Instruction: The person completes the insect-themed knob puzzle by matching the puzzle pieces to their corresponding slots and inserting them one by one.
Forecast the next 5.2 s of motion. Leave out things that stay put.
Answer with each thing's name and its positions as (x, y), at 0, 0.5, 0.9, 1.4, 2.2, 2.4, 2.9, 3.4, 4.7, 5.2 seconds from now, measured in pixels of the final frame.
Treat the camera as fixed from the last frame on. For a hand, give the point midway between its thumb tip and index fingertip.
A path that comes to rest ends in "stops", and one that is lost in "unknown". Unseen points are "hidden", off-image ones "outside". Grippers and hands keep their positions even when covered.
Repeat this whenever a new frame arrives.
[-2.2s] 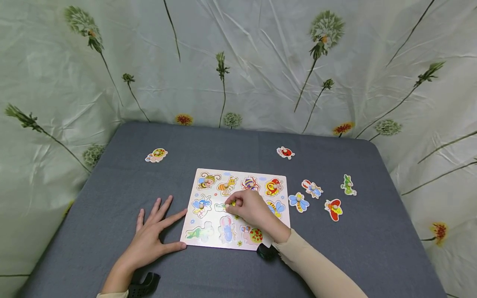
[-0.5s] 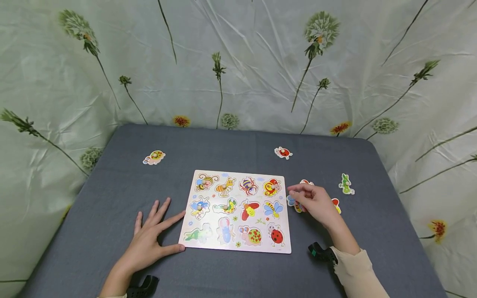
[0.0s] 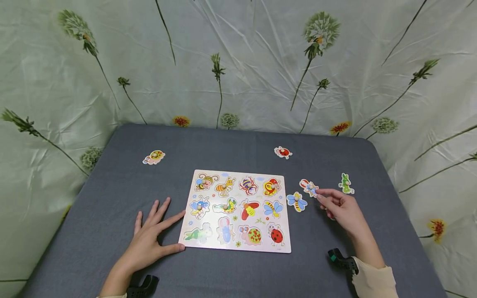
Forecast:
red-winged insect puzzle piece: (332, 207) (332, 207) (332, 209) (331, 208) (330, 208) (328, 207) (321, 207) (298, 208) (254, 209) (248, 210)
right hand: (315, 195) (331, 202) (333, 205) (332, 206) (331, 206) (330, 205) (321, 203) (297, 206) (253, 208) (246, 210)

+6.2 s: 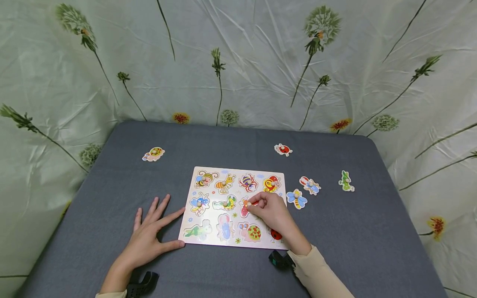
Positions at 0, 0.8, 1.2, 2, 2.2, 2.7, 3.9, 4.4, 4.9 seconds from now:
right hand: (246, 208) (249, 207) (258, 202) (287, 194) (291, 194) (295, 196) (298, 198) stops

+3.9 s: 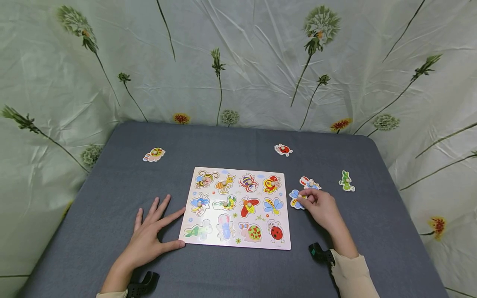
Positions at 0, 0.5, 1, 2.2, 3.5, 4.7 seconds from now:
blue-winged yellow striped insect puzzle piece: (297, 199) (296, 200) (296, 199) (286, 201) (272, 206) (273, 206)
right hand: (298, 198) (300, 202) (298, 200) (288, 201) (273, 207) (280, 205)

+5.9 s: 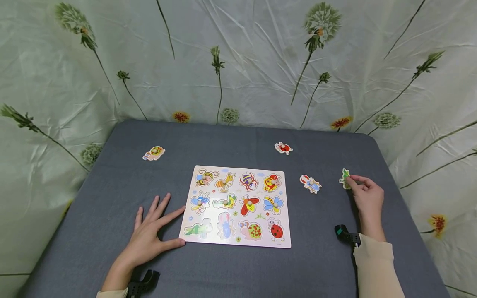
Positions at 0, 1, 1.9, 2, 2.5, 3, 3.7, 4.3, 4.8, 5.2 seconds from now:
green grasshopper puzzle piece: (346, 179) (346, 179) (342, 180) (342, 180) (341, 180) (332, 179) (303, 183) (271, 196) (244, 208) (223, 216)
right hand: (348, 178) (347, 180) (345, 183) (345, 182) (344, 182) (335, 180) (304, 185) (272, 199) (244, 211) (225, 219)

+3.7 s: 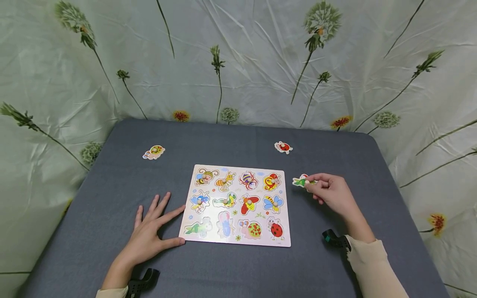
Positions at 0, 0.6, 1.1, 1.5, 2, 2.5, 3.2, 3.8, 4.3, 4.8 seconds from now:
green grasshopper puzzle piece: (303, 182) (271, 196) (244, 208) (224, 216) (206, 222) (198, 226) stops
right hand: (304, 184) (271, 198) (244, 210) (224, 218) (207, 225) (198, 230) (195, 231) (199, 227) (220, 212) (249, 197)

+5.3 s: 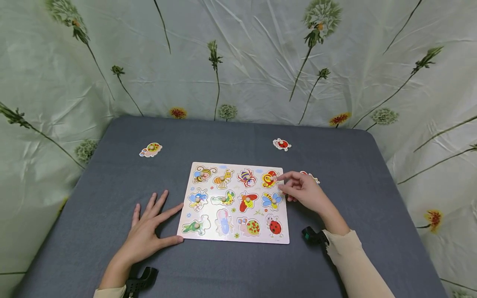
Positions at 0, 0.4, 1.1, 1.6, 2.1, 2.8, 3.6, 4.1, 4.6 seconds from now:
red, white and blue insect puzzle piece: (311, 176) (311, 176) (307, 179) (307, 180) (307, 180) (307, 182) (306, 181) (296, 182) (279, 191)
right hand: (277, 185) (295, 180) (308, 178) (308, 179) (308, 180) (308, 182) (307, 181) (297, 183) (278, 192)

